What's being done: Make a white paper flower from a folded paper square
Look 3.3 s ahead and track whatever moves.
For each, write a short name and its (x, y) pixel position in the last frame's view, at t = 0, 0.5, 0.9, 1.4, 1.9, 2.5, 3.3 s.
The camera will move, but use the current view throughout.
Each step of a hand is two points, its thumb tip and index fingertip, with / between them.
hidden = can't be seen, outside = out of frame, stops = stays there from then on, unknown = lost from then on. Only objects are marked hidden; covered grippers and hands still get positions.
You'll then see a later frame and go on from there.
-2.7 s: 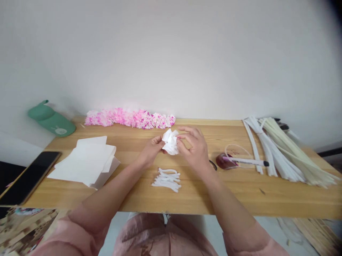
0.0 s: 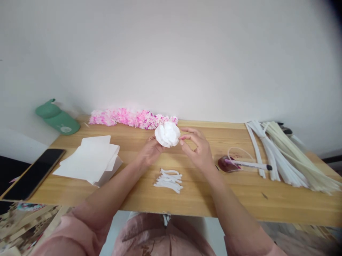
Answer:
white paper flower: (168, 134) (170, 136) (171, 138) (175, 142) (166, 130) stops
left hand: (166, 135)/(166, 131) (169, 138)/(168, 133) (172, 140)/(168, 136) (174, 147)/(173, 144) (166, 134)/(162, 140) (168, 137)/(163, 143) (168, 136)/(165, 141)
right hand: (182, 141)/(180, 141) (179, 141)/(179, 143) (180, 141)/(179, 138) (182, 140)/(181, 142) (186, 135)/(184, 133) (174, 145)/(171, 144) (176, 143)/(173, 143)

